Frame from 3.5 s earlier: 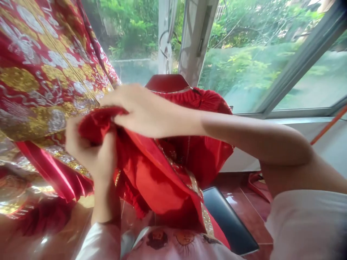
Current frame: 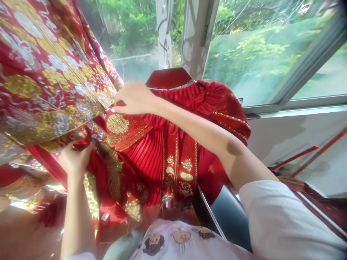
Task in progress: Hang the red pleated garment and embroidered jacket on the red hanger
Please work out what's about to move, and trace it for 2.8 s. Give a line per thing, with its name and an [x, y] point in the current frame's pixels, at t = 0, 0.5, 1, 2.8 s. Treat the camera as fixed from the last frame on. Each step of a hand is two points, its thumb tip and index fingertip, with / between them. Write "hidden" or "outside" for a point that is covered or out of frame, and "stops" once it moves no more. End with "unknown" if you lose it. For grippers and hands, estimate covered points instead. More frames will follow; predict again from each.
red jacket with gold embroidery: [107, 179] [109, 159] [104, 149] [103, 130]
left hand: [94, 145]/[85, 148] [113, 101]/[105, 107] [115, 86]/[110, 95] [86, 115]/[82, 115]
right hand: [113, 105]/[129, 108] [113, 104]/[132, 110] [115, 85]/[110, 86] [126, 81]/[127, 82]

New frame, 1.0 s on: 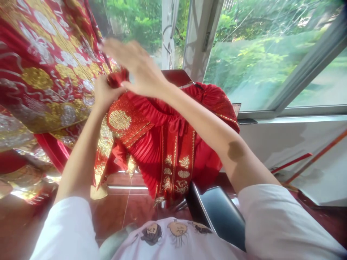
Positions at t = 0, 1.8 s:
red jacket with gold embroidery: [106, 141] [107, 123]
left hand: [121, 82]/[115, 90] [92, 108]/[88, 107]
right hand: [123, 81]/[117, 82] [132, 78]/[132, 79]

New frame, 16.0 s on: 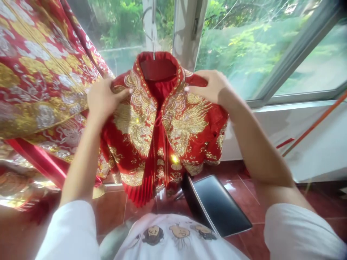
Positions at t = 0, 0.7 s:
red jacket with gold embroidery: [168, 123] [159, 123]
left hand: [138, 84]/[118, 72] [141, 144]/[137, 139]
right hand: [188, 87]/[191, 83] [188, 137]/[188, 133]

